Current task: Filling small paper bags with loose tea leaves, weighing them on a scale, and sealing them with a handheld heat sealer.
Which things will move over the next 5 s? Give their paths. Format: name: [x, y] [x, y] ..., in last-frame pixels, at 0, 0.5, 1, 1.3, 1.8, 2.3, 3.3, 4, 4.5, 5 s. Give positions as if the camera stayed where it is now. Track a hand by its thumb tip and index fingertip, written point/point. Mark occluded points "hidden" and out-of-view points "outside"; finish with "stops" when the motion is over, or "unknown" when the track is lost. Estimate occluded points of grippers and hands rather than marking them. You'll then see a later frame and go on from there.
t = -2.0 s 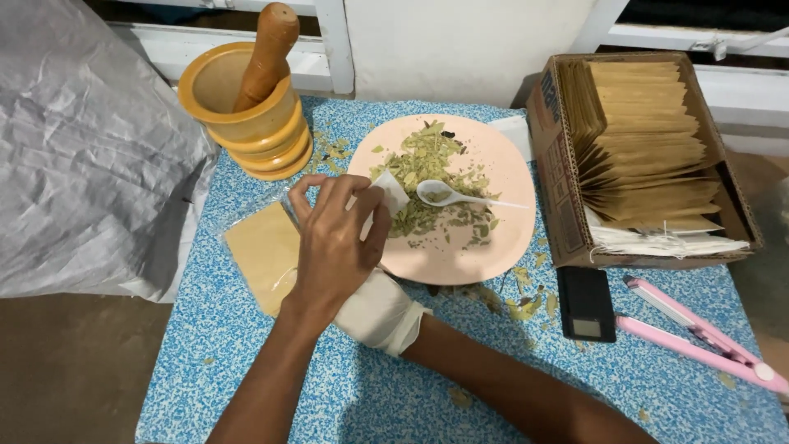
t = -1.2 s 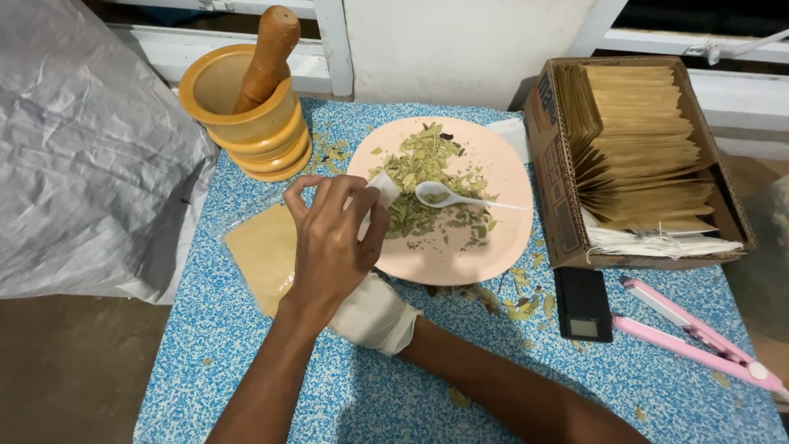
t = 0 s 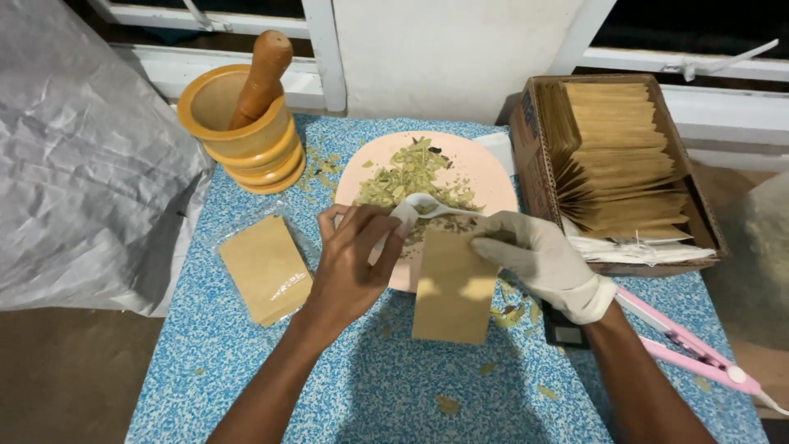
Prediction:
white filled tea bag: [399, 222] [422, 252] [425, 260] [423, 260] [418, 269] [421, 270] [404, 258] [409, 254] [412, 251] [370, 241]
brown paper pouch: [455, 286] [453, 305] [446, 309] [444, 306] [447, 314] [447, 322] [442, 248] [432, 241] [430, 222] [447, 225]
left hand: [401, 230]/[401, 232] [436, 261]/[430, 263] [437, 270]/[432, 270] [437, 274]/[432, 273] [439, 282]/[436, 280] [443, 284]/[439, 282] [438, 259]/[412, 248] [436, 255]/[424, 260] [428, 254]/[418, 251] [405, 226]/[399, 236]
right hand: [476, 247]/[468, 244] [464, 263]/[458, 261] [461, 266]/[454, 262] [459, 265]/[452, 265] [456, 273]/[448, 266] [449, 278]/[436, 262] [441, 261]/[464, 284] [445, 254]/[449, 256] [467, 250]/[467, 247] [510, 226]/[503, 207]

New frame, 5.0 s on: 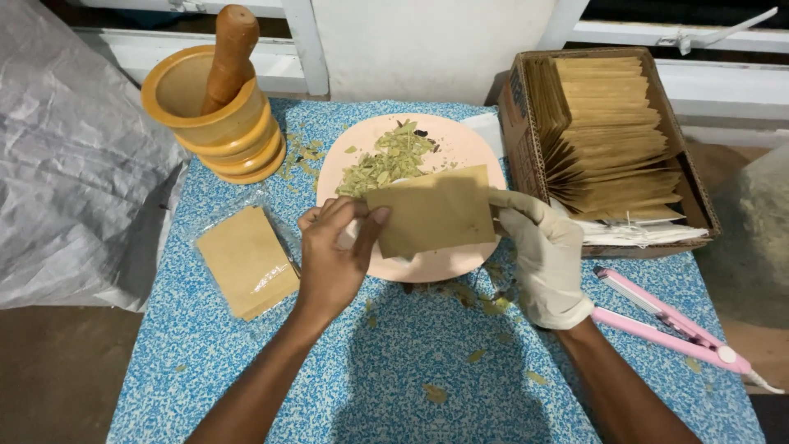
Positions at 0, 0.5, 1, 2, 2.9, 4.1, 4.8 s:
white filled tea bag: [350, 232] [355, 232] [361, 239] [364, 237] [363, 234] [375, 215] [368, 212]
brown paper pouch: [430, 212] [428, 215] [431, 215] [436, 217] [439, 217] [442, 220] [433, 229]
right hand: [496, 211]/[489, 191] [475, 212]/[480, 205] [468, 216]/[480, 209] [476, 211]/[481, 201] [478, 216]/[489, 200] [466, 218]/[469, 211] [484, 220]/[469, 214]

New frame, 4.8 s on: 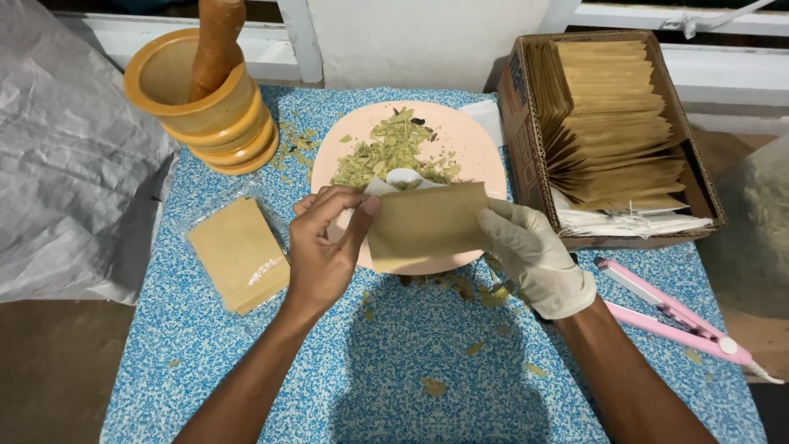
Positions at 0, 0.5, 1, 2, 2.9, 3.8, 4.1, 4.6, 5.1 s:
white filled tea bag: [360, 205] [349, 220] [350, 217] [347, 187] [445, 220] [448, 222] [490, 195] [463, 225] [453, 231]
brown paper pouch: [428, 222] [432, 208] [431, 212] [415, 250] [394, 257] [395, 260] [378, 246] stops
left hand: [371, 201]/[381, 208] [388, 207]/[384, 210] [380, 205]/[381, 206] [355, 195]/[364, 182] [451, 310]/[444, 220] [456, 314]/[451, 231] [448, 283]/[411, 203] [451, 275]/[409, 200] [447, 271]/[408, 195]
right hand: [480, 212]/[465, 206] [489, 213]/[472, 201] [493, 218]/[488, 208] [526, 254]/[444, 235] [502, 261]/[422, 249] [470, 225]/[464, 211] [484, 211]/[489, 187] [435, 240]/[445, 211] [427, 249]/[434, 237]

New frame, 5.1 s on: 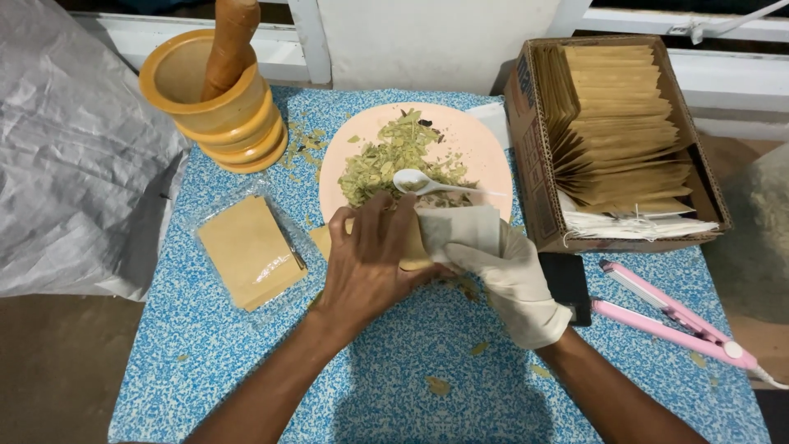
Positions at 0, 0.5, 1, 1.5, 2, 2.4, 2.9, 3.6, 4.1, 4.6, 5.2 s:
white filled tea bag: [459, 232] [459, 234] [450, 237] [442, 238] [454, 257] hidden hidden hidden hidden hidden hidden
brown paper pouch: [380, 244] [381, 244] [380, 244] [386, 248] [404, 267] [416, 279] [416, 274] [419, 270] [419, 269] [414, 265] [408, 253]
left hand: [452, 272]/[415, 196] [451, 275]/[417, 198] [453, 280]/[419, 200] [449, 294]/[420, 204] [454, 338]/[444, 230] [458, 346]/[450, 248] [463, 342]/[454, 247] [465, 344]/[446, 238] [461, 331]/[449, 238] [459, 315]/[445, 224] [453, 308]/[425, 214]
right hand: [433, 250]/[440, 238] [423, 254]/[434, 243] [434, 239]/[446, 234] [478, 242]/[478, 196] [462, 277]/[453, 263] [446, 291]/[443, 286] [459, 299]/[438, 290] [493, 268]/[480, 262] [450, 283]/[433, 277] [437, 275]/[424, 271] [463, 232]/[449, 226]

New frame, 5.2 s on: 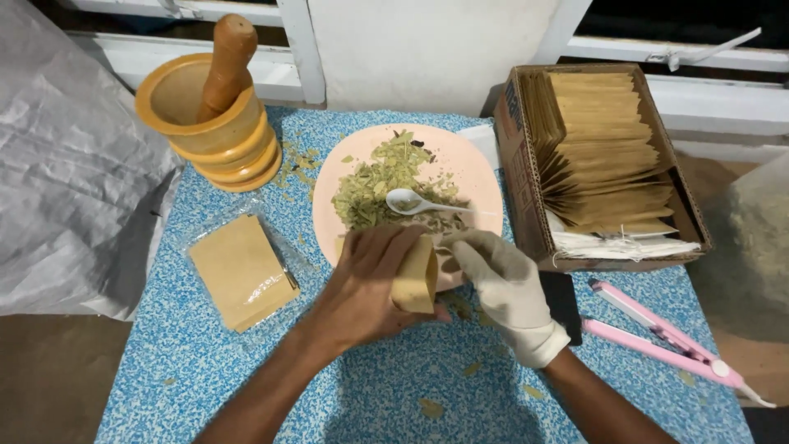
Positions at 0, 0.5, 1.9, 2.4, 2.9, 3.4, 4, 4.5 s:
left hand: [449, 324]/[421, 232] [442, 320]/[430, 236] [456, 340]/[434, 235] [453, 333]/[431, 233] [449, 328]/[434, 237] [443, 327]/[435, 239] [444, 325]/[432, 237] [433, 316]/[433, 245]
right hand: [458, 250]/[445, 243] [438, 273]/[431, 274] [457, 292]/[435, 274] [463, 285]/[453, 278] [442, 301]/[429, 269] [438, 303]/[425, 269] [462, 315]/[436, 304] [473, 270]/[446, 326]

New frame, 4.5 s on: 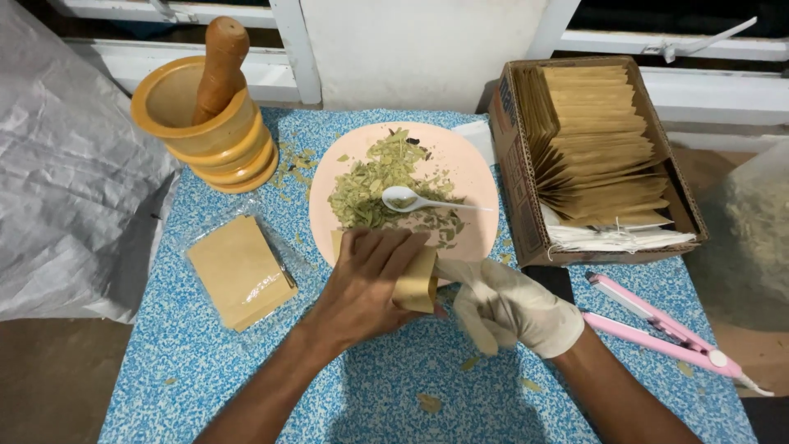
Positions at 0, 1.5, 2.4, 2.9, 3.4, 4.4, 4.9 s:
brown paper pouch: [402, 273] [403, 263] [399, 259] [427, 265] [426, 277] [431, 263] [417, 245]
left hand: [430, 310]/[428, 239] [452, 298]/[423, 225] [446, 299]/[412, 208] [434, 270]/[411, 213] [426, 255]/[418, 263] [414, 249]/[402, 257] [395, 238]/[395, 236]
right hand: [467, 262]/[441, 319] [477, 262]/[455, 278] [426, 292]/[419, 271] [442, 259]/[442, 252] [432, 271]/[435, 261] [429, 250]/[436, 246] [572, 315]/[574, 282]

